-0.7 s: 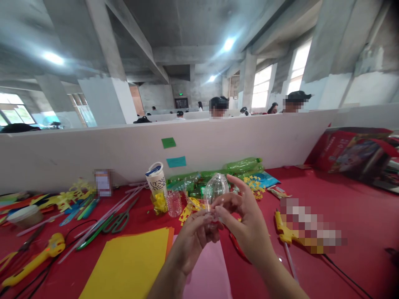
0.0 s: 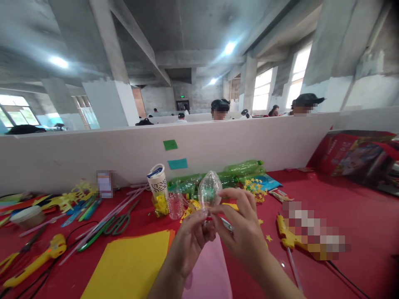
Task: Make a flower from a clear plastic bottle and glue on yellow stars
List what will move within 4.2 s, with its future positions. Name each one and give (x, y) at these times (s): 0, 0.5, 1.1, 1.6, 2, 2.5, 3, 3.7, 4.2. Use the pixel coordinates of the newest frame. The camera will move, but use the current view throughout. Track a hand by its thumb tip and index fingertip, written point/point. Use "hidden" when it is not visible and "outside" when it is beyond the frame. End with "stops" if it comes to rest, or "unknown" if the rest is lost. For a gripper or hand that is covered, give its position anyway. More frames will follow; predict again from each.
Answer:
clear plastic bottle flower: (208, 196) (202, 193) (201, 194) (207, 194) (211, 196) (211, 197) (215, 197) (220, 199) (219, 199)
left hand: (207, 213)/(210, 214) (199, 208)/(204, 207) (204, 211)/(206, 207) (207, 213)/(211, 211) (212, 215)/(215, 215) (210, 214)/(213, 215) (211, 217)/(214, 218) (213, 218)/(217, 221) (214, 219)/(218, 221)
right hand: (219, 214)/(211, 213) (208, 224)/(198, 226) (218, 221)/(206, 217) (222, 214)/(209, 202) (220, 211)/(214, 207) (221, 212)/(221, 218) (222, 212)/(220, 216) (229, 208)/(222, 204) (226, 213)/(218, 198)

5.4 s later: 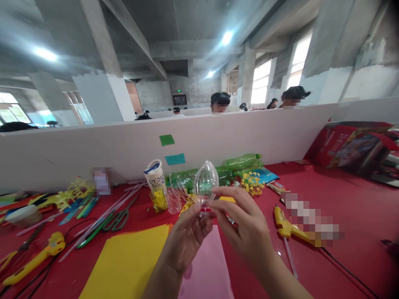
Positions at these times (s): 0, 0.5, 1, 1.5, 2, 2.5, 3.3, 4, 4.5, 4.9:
right hand: (221, 209)/(210, 208) (223, 207)/(214, 208) (218, 208)/(212, 209) (209, 215)/(204, 220) (214, 225)/(207, 225) (228, 209)/(220, 203) (219, 206)/(209, 195) (217, 208)/(212, 195) (219, 207)/(218, 210) (212, 217)/(203, 220)

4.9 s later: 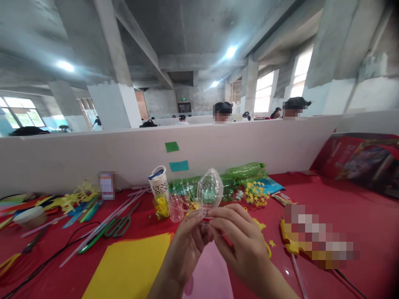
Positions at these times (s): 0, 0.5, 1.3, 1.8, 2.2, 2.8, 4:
left hand: (203, 215)/(204, 216) (204, 213)/(209, 213) (207, 217)/(210, 213) (209, 217)/(212, 212) (210, 218)/(214, 216) (208, 218)/(211, 217) (206, 215)/(209, 212)
right hand: (217, 227)/(208, 230) (217, 226)/(210, 232) (222, 218)/(212, 208) (225, 214)/(217, 197) (223, 220)/(216, 202) (222, 224)/(216, 230) (215, 227)/(205, 227)

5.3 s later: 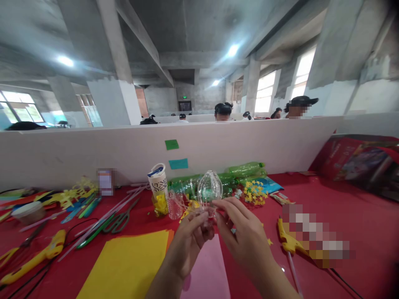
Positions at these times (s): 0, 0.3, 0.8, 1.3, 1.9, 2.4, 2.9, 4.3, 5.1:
right hand: (219, 213)/(212, 205) (220, 215)/(211, 206) (221, 212)/(212, 201) (221, 212)/(217, 200) (221, 213)/(215, 204) (218, 221)/(210, 223) (214, 231)/(203, 235) (222, 213)/(214, 203) (218, 221)/(211, 224)

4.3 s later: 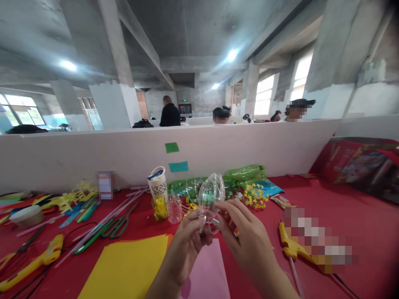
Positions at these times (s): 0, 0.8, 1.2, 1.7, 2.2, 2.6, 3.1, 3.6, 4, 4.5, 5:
left hand: (204, 219)/(206, 214) (204, 216)/(206, 217) (199, 214)/(202, 213) (203, 218)/(207, 217) (207, 220)/(212, 216) (208, 218)/(213, 218) (201, 216)/(204, 221) (199, 214)/(204, 218) (204, 220)/(208, 219) (205, 223)/(212, 219) (209, 223)/(210, 225)
right hand: (222, 217)/(214, 207) (218, 226)/(212, 229) (211, 232)/(202, 234) (222, 229)/(210, 223) (225, 216)/(215, 208) (221, 220)/(215, 213) (216, 229)/(209, 230) (213, 232)/(206, 238) (217, 230)/(208, 228) (224, 217)/(213, 207) (220, 220)/(218, 224)

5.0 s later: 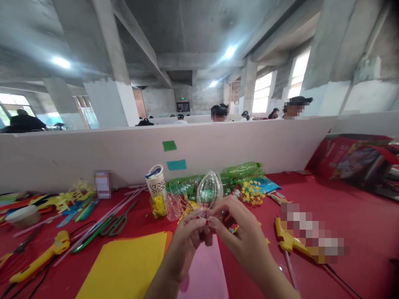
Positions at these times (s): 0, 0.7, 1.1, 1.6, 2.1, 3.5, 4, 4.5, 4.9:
clear plastic bottle flower: (208, 197) (203, 194) (204, 194) (200, 196) (202, 197) (207, 198) (206, 198) (211, 199) (211, 199)
left hand: (206, 219)/(207, 221) (199, 214)/(204, 217) (201, 216)/(205, 219) (200, 217)/(205, 218) (203, 221)/(207, 217) (204, 216)/(212, 222) (202, 216)/(208, 226) (207, 217)/(217, 225) (206, 216)/(215, 225)
right hand: (217, 216)/(214, 220) (211, 224)/(205, 232) (212, 229)/(202, 230) (219, 218)/(207, 213) (211, 225)/(202, 228) (218, 216)/(216, 224) (217, 221)/(212, 229) (224, 211)/(221, 213) (224, 214)/(213, 207)

